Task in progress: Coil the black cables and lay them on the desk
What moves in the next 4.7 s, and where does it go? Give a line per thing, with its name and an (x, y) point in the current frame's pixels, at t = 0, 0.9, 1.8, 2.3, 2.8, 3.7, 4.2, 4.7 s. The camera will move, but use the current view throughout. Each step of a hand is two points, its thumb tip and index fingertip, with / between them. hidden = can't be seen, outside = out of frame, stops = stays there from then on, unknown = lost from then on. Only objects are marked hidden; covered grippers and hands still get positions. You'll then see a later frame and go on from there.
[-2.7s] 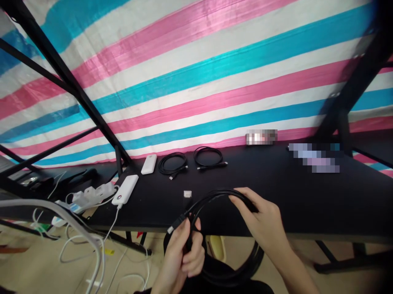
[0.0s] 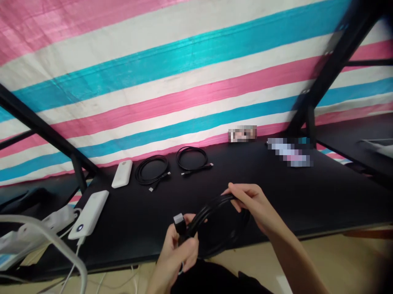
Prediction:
thick black cable: (216, 224) (198, 202) (191, 160) stops
black cable with large and small plugs: (152, 171) (152, 171) (152, 171) (152, 171) (152, 171) (153, 171) (146, 168) (189, 168)
left hand: (190, 234)/(197, 220) (168, 211)/(170, 203) (178, 162)/(179, 170) (183, 158)/(179, 165) unknown
right hand: (226, 184)/(234, 210) (220, 175)/(231, 191) (202, 169)/(203, 165) (204, 156)/(205, 151) (207, 156)/(207, 151) (215, 156)/(215, 154) (218, 154)/(219, 153) (219, 147)/(202, 155)

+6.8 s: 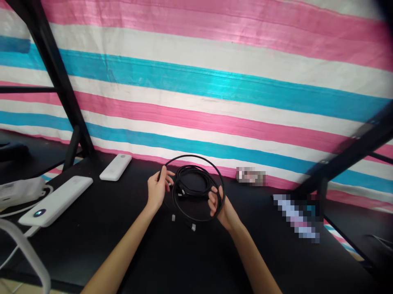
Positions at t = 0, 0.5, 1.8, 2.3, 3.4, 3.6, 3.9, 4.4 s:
black cable with large and small plugs: (194, 188) (199, 207) (194, 205) (190, 191) (200, 195) (198, 194) (194, 193) (200, 198)
left hand: (166, 167)/(173, 176) (181, 177)/(180, 183) (170, 187)/(170, 189) (148, 161)/(150, 170) (146, 162)/(150, 166) (146, 160)/(148, 165) (148, 160)/(149, 167) (179, 175)/(180, 172)
right hand: (219, 185)/(213, 192) (209, 188)/(201, 187) (232, 185)/(235, 195) (229, 186)/(225, 178) unknown

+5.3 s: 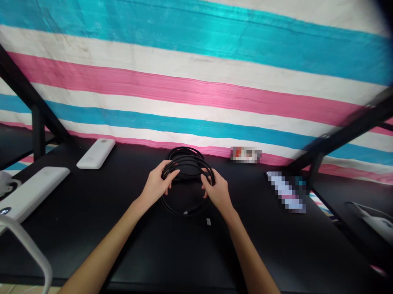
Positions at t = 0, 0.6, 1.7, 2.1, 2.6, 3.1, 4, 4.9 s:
black cable with large and small plugs: (187, 187) (190, 202) (204, 173) (210, 175) (204, 168) (194, 173) (191, 194) (188, 209)
left hand: (178, 171)/(175, 166) (179, 182)/(185, 174) (187, 180)/(184, 183) (191, 186)/(188, 187) (198, 190)/(197, 186) (175, 172)/(173, 173) (185, 177)/(179, 176) (187, 183)/(182, 186)
right hand: (202, 175)/(201, 171) (199, 177)/(204, 186) (227, 166)/(229, 186) (233, 169)/(238, 192) (225, 171)/(232, 193) (211, 169)/(212, 182) (202, 174)/(201, 164) (192, 180)/(189, 175)

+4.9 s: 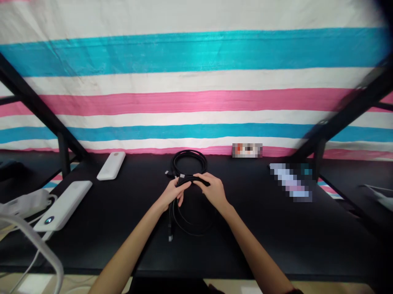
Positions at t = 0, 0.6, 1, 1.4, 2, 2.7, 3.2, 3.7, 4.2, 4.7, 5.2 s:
black cable with large and small plugs: (194, 206) (177, 180) (194, 173) (195, 166) (194, 163) (189, 164) (190, 158) (191, 163) (190, 164) stops
left hand: (191, 183)/(187, 187) (164, 169)/(156, 182) (186, 176)/(186, 185) (184, 165)/(180, 176) (188, 163)/(188, 171) (176, 162)/(170, 162) (173, 157)/(171, 153) (175, 156)/(169, 155) (173, 166)/(170, 162) (169, 166)/(169, 163) (171, 166)/(172, 164)
right hand: (196, 180)/(193, 176) (190, 182)/(190, 184) (208, 167)/(207, 174) (211, 168)/(205, 162) (214, 168)/(211, 165) (208, 171)/(209, 167) (206, 173)/(204, 171) (208, 172)/(209, 165) (213, 171)/(211, 168) (215, 171)/(214, 167) (201, 159)/(202, 152)

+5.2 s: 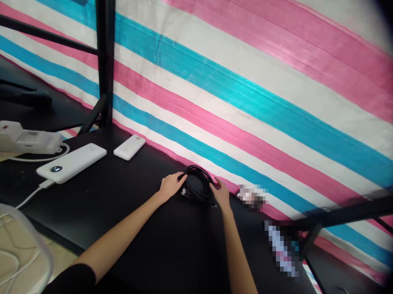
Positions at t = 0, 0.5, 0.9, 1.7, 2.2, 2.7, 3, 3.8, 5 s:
thick black cable: (198, 184) (198, 184) (198, 184) (198, 184) (198, 184) (198, 184) (198, 184) (175, 173) (156, 162)
black cable with large and small plugs: (198, 182) (198, 181) (198, 183) (198, 183) (198, 183) (198, 183) (198, 183) (176, 171) (158, 160)
thin black cable: hidden hidden hidden hidden hidden hidden hidden (178, 175) (159, 164)
left hand: (186, 176)/(184, 174) (186, 177)/(184, 172) (181, 172)/(180, 169) (176, 174)/(177, 173) (179, 176)/(179, 172) (177, 173)/(178, 170) (176, 170)/(177, 166) (193, 193)/(190, 179) (175, 170)/(166, 172)
right hand: (212, 184)/(214, 178) (210, 181)/(211, 176) (215, 182)/(213, 179) (221, 191)/(218, 188) (228, 188)/(217, 188) (220, 187)/(216, 188) (213, 184)/(211, 184) (198, 179)/(195, 175) (202, 179)/(198, 178)

